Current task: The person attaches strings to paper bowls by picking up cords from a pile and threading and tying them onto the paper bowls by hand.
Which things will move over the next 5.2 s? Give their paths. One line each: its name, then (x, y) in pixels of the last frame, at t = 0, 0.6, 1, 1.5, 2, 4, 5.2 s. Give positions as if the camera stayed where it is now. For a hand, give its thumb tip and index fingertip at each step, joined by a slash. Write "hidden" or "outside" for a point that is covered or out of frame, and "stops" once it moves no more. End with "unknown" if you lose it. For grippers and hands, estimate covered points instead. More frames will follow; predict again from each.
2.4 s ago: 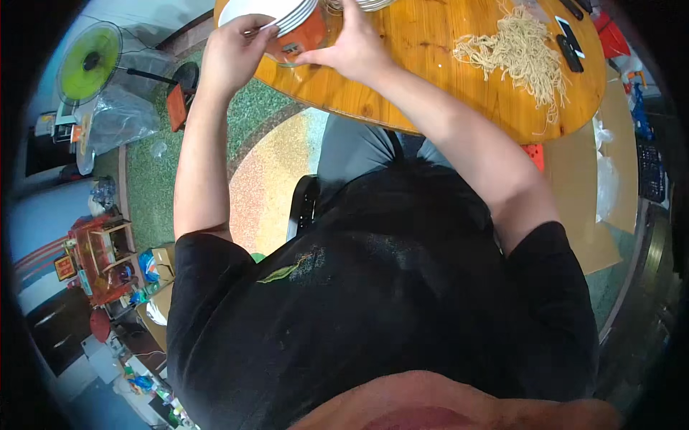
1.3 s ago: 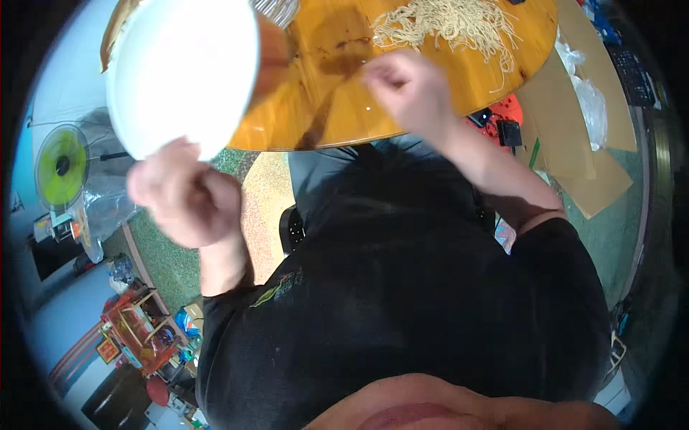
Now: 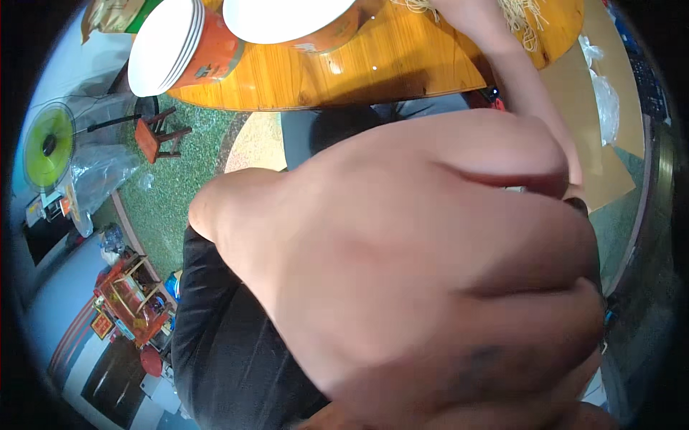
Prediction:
orange paper bowl with white interior: (293, 15) (293, 15) (293, 15) (293, 15) (293, 15) (286, 72) (332, 77)
beige cord: hidden hidden (446, 24) (415, 51) (363, 87) hidden (387, 67)
left hand: (476, 278)/(528, 266) (427, 54)/(428, 51) (443, 15)/(451, 30) (412, 67)/(409, 65) (342, 101)/(336, 88) (304, 57)/(290, 35) (329, 58)/(343, 40)
right hand: outside outside/(443, 1) (447, 35)/(449, 31) (434, 53)/(412, 25) (390, 78)/(368, 50) unknown

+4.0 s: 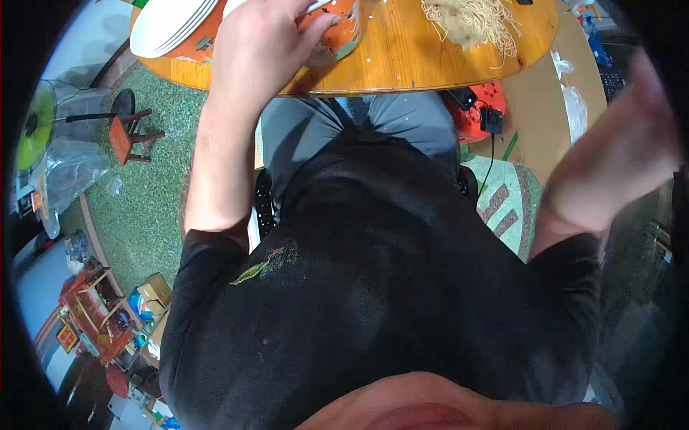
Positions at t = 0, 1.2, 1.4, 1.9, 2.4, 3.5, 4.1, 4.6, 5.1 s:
orange paper bowl with white interior: (314, 24) (348, 35) (342, 33) (335, 37) (336, 36) (337, 21) (339, 23) (348, 29) (355, 32)
beige cord: hidden (400, 43) (407, 51) (401, 54) (397, 52) (378, 34) (393, 33) (382, 24) (387, 27)
left hand: (330, 19)/outside (351, 25)/(371, 7) (348, 9)/outside (354, 21)/(364, 15) (356, 19)/(367, 15) (346, 7)/(349, 7) (355, 21)/(366, 19) (366, 22)/(372, 4) (389, 18)/(390, 24)

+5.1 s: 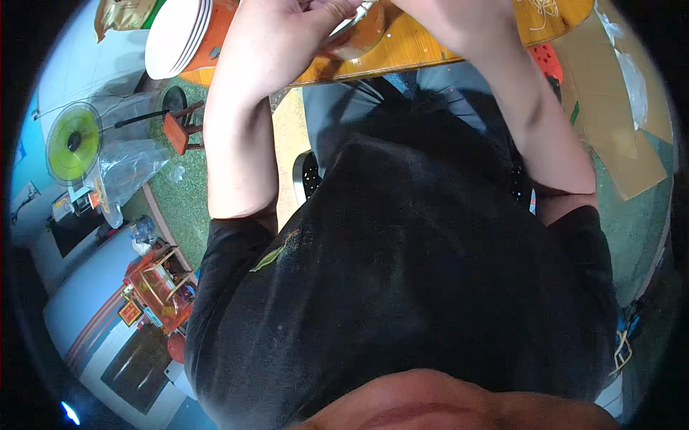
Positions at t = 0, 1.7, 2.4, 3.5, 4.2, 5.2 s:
orange paper bowl with white interior: (336, 21) (325, 23) (327, 20) (343, 34) (339, 35) (337, 30)
beige cord: (364, 6) (370, 10) (372, 8) (380, 23) (350, 24) (373, 16)
left hand: outside/(369, 3) (374, 15)/outside (350, 14)/(355, 5) (361, 2)/(364, 4) outside/(362, 1) outside
right hand: outside outside/(380, 8) outside (392, 21)/(401, 18) (370, 19)/(381, 14) (381, 13)/(381, 14)

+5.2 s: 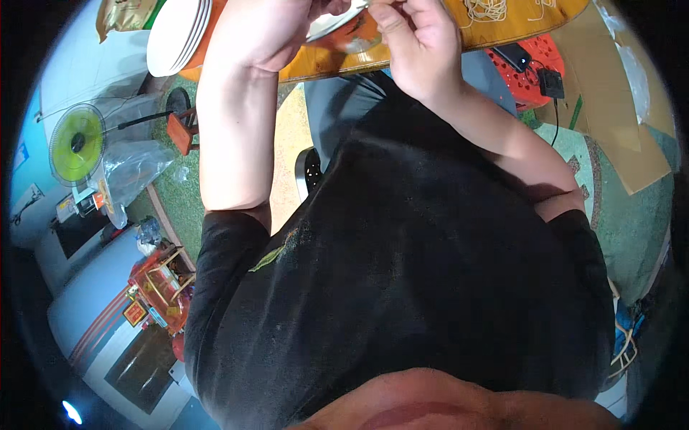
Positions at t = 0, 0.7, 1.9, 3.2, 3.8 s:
orange paper bowl with white interior: (332, 19) (350, 4) (358, 8) stops
beige cord: (368, 5) outside outside hidden hidden
right hand: (377, 4)/(377, 5) outside outside outside outside

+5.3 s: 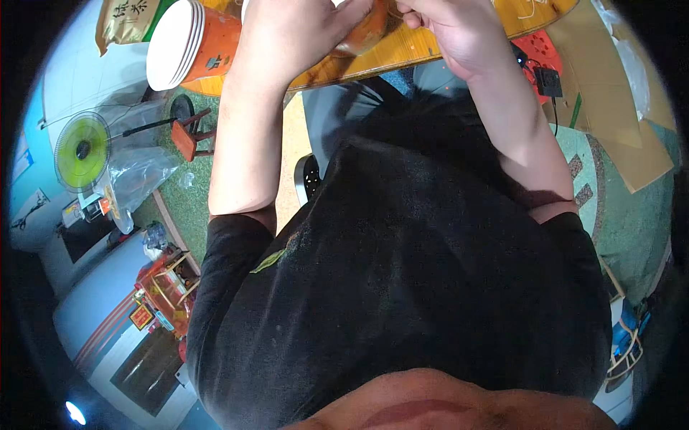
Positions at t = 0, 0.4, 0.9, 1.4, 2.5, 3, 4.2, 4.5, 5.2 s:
orange paper bowl with white interior: (340, 21) (329, 17) (324, 10) (314, 8) (298, 2) outside outside outside (315, 15)
beige cord: hidden outside outside outside (418, 13) (412, 37) outside outside outside
left hand: outside outside outside outside (390, 30)/outside (352, 30)/(345, 19) (374, 85)/(370, 72) (343, 32)/outside (307, 24)/(304, 10)
right hand: outside outside outside outside (404, 29)/(410, 28) (493, 70)/(465, 17) unknown

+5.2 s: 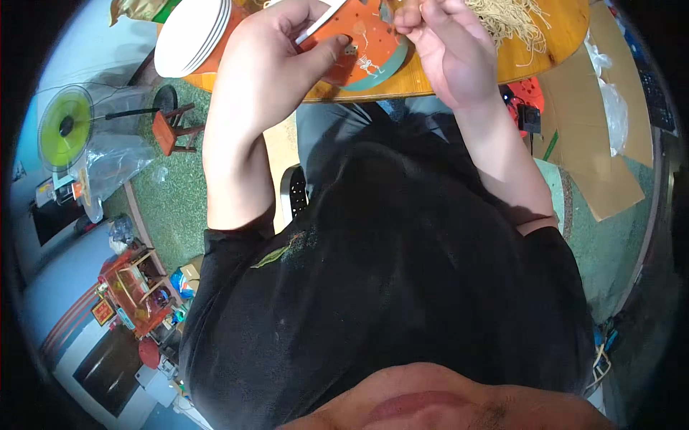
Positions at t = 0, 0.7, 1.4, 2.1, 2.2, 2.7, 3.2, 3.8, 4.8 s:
orange paper bowl with white interior: (347, 41) (322, 30) (327, 30) (330, 28) (334, 29) (317, 35) (317, 35) (317, 35) (345, 52)
beige cord: (407, 6) (396, 15) (399, 24) (402, 32) (412, 34) (409, 41) (373, 50) (372, 43) (365, 43)
left hand: (338, 48)/(336, 33) (320, 62)/(345, 32) (375, 43)/(346, 41) (366, 47)/(346, 27) (394, 44)/(371, 13) (401, 62)/(393, 54) (373, 86)/(367, 80) (359, 76)/(364, 61) (353, 40)/(361, 29)
right hand: outside/(421, 2) (394, 19)/(382, 26) (403, 7)/(393, 15) (415, 13)/(402, 9) (424, 16)/(408, 11) (427, 32)/(409, 34) (388, 83)/(383, 63) (383, 70)/(391, 64) (378, 51)/(387, 51)

